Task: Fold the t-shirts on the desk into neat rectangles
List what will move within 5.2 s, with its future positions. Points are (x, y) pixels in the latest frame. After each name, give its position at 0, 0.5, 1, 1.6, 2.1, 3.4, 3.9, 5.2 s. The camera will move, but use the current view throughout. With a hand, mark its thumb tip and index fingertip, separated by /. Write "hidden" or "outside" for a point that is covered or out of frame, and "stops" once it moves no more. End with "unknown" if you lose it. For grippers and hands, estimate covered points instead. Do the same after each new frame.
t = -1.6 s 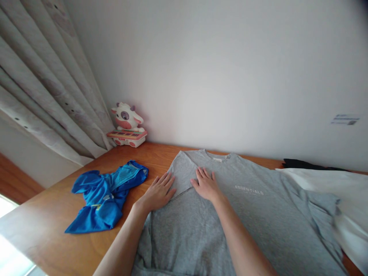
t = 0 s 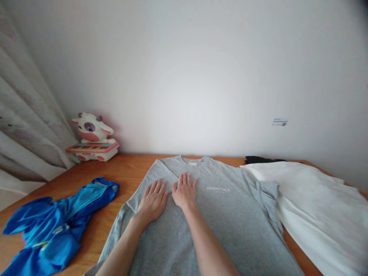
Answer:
gray t-shirt: (193, 222) (192, 222) (199, 225) (197, 221) (196, 218) (204, 225) (200, 226) (196, 220)
left hand: (166, 194)/(166, 184) (165, 194)/(165, 183) (166, 193)/(166, 184) (261, 214)/(256, 203) (229, 179)/(233, 182) (211, 181)/(213, 179) (203, 193)/(209, 187) (205, 186)/(209, 183)
right hand: (174, 183)/(180, 175) (202, 186)/(199, 183) (267, 193)/(279, 196) (276, 194)/(271, 192) (238, 217)/(236, 205) (245, 215)/(250, 221) (250, 218)/(261, 230) (225, 168)/(226, 163)

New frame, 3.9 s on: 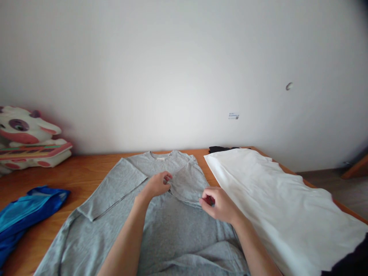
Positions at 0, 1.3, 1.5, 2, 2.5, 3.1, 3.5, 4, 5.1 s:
left hand: (166, 186)/(172, 179) (169, 179)/(173, 176) (169, 178)/(173, 176) (173, 176)/(174, 172) (182, 181)/(184, 178) (202, 208)/(200, 212) (207, 201)/(206, 186) (205, 200)/(207, 190) (196, 203)/(185, 176)
right hand: (200, 200)/(207, 208) (190, 160)/(192, 156) (193, 159)/(190, 154) (209, 209)/(203, 207) (217, 207)/(207, 202) (221, 205)/(213, 205) (196, 170)/(193, 165) (188, 165)/(191, 159) (190, 165)/(193, 160)

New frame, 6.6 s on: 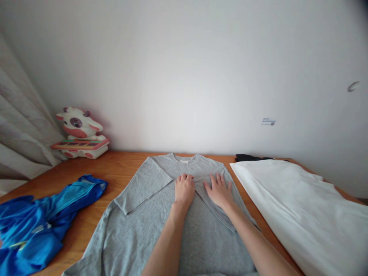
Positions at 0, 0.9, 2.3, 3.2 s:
left hand: (192, 181)/(193, 179) (162, 182)/(161, 173) (166, 179)/(165, 170) (148, 208)/(148, 192)
right hand: (205, 182)/(211, 174) (203, 184)/(211, 174) (204, 189)/(206, 179) (203, 195)/(205, 186)

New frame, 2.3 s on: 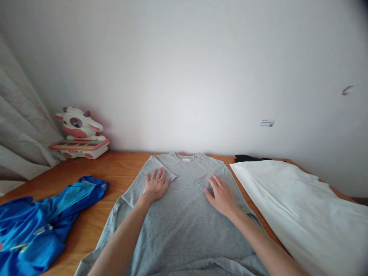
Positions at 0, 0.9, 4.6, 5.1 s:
gray t-shirt: (181, 218) (181, 225) (183, 238) (184, 239)
left hand: (167, 180)/(166, 171) (150, 209)/(150, 193) outside (76, 250)/(74, 253)
right hand: (206, 189)/(207, 179) (205, 196)/(206, 187) unknown

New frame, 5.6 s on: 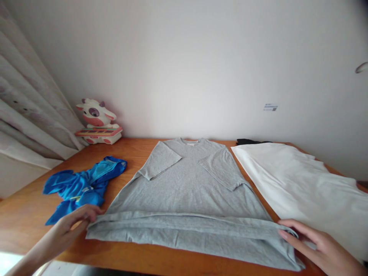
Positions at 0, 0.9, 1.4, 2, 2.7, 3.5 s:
left hand: (94, 215)/(93, 222) (114, 216)/(117, 218) unknown
right hand: (281, 234)/(277, 230) (270, 231)/(264, 230) (254, 243)/(250, 234) (222, 230)/(216, 232) (227, 232)/(219, 231) (218, 203)/(214, 205)

